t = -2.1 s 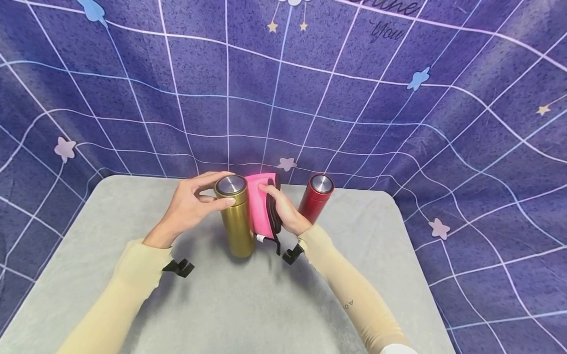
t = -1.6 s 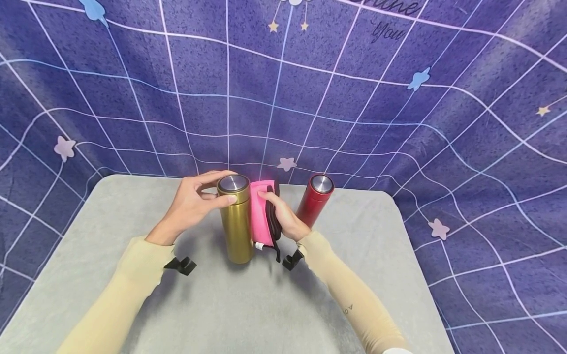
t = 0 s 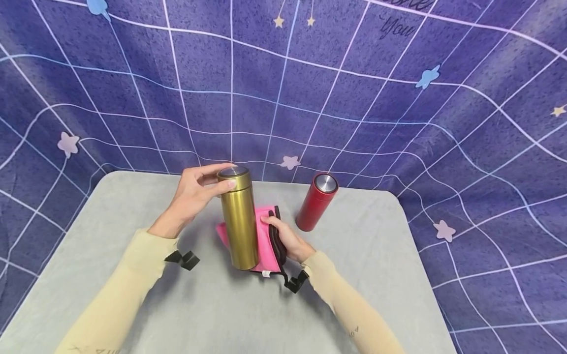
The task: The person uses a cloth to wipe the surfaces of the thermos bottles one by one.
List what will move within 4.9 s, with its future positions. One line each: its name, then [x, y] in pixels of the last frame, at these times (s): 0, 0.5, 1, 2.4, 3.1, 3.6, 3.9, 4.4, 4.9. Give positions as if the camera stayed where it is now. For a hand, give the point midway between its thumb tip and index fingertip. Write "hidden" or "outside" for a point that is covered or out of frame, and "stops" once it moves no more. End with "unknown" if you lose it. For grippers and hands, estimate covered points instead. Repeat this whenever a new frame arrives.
gold thermos bottle: [240, 219] [236, 221] [234, 219] [243, 234] [245, 239] [238, 192] [237, 193] [234, 197] [235, 202]
pink cloth with black trim: [264, 241] [263, 247] [269, 238] [254, 209] [252, 215] [244, 224] [240, 225] [238, 228] [238, 237]
left hand: [228, 175] [223, 174] [220, 174] [228, 181] [231, 181] [229, 182] [232, 185] stops
right hand: [254, 224] [255, 230] [268, 222] [250, 217] [243, 227] [217, 241] [211, 245] [214, 253] [216, 262]

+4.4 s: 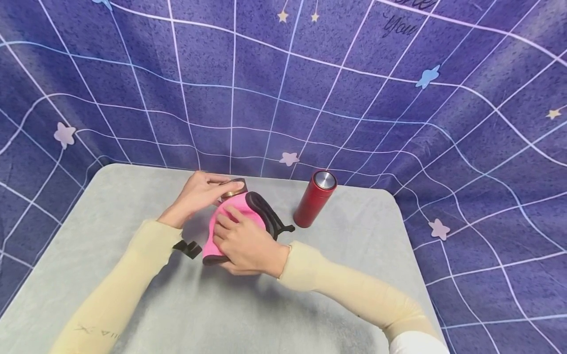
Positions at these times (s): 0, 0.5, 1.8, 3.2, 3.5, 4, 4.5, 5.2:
gold thermos bottle: [233, 192] [234, 197] [241, 214] [237, 215] [237, 220] [241, 221] [244, 218] [245, 215]
pink cloth with black trim: [237, 223] [237, 232] [242, 253] [254, 247] [278, 237] [278, 204] [260, 194] [258, 189]
left hand: [231, 183] [229, 183] [226, 180] [219, 177] [219, 179] [230, 187] [231, 187] [239, 208]
right hand: [213, 247] [214, 256] [222, 278] [244, 241] [282, 218] [281, 192] [255, 187] [253, 184]

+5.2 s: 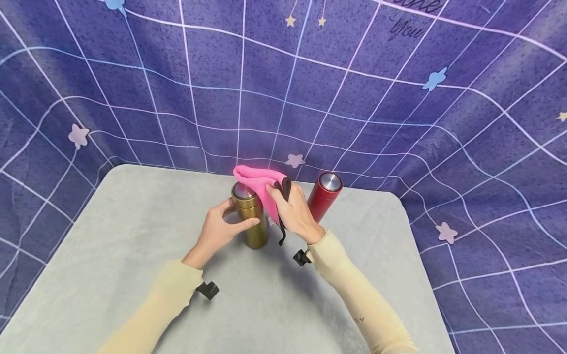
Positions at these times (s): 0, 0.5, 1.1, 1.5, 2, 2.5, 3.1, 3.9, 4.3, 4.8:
gold thermos bottle: [252, 215] [254, 214] [253, 212] [252, 232] [247, 233] [250, 224] [253, 209] [254, 208] [255, 206] [255, 228]
pink cloth with black trim: [265, 190] [261, 182] [259, 184] [257, 193] [253, 192] [254, 184] [255, 182] [272, 184] [267, 183] [262, 191]
left hand: [246, 208] [251, 208] [251, 202] [245, 203] [238, 209] [248, 209] [254, 207] [254, 200] [255, 198] [249, 200]
right hand: [260, 185] [256, 181] [255, 194] [243, 206] [235, 210] [238, 199] [243, 185] [262, 180] [264, 188] [252, 205]

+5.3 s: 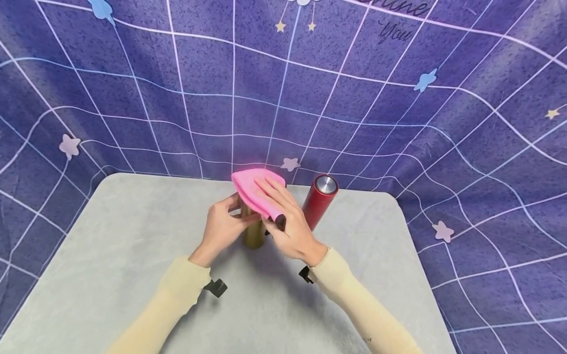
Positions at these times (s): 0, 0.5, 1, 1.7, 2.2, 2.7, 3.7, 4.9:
gold thermos bottle: [254, 222] [247, 214] [227, 214] [223, 220] [228, 221] [230, 220] [227, 218] [230, 224]
pink cloth with black trim: [260, 191] [287, 212] [296, 228] [281, 244] [283, 238] [280, 244] [269, 255] [282, 235]
left hand: [251, 205] [241, 207] [216, 213] [211, 223] [216, 226] [216, 225] [217, 224] [223, 233]
right hand: [254, 203] [292, 204] [298, 220] [272, 236] [276, 227] [280, 226] [277, 234] [270, 224]

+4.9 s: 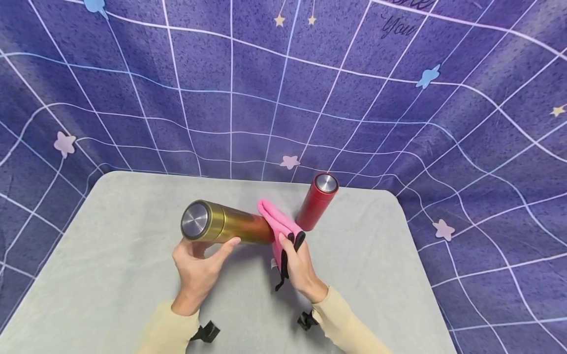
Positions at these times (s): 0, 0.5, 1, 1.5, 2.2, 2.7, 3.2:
gold thermos bottle: [229, 224] [232, 227] [233, 230] [226, 224] [226, 205] [229, 204] [230, 203]
pink cloth with black trim: [282, 235] [282, 241] [288, 249] [305, 258] [344, 252] [367, 227] [377, 205]
left hand: [221, 233] [223, 236] [222, 235] [216, 224] [221, 197] [225, 196] [228, 197]
right hand: [269, 224] [278, 223] [292, 232] [315, 243] [354, 236] [374, 213] [371, 201]

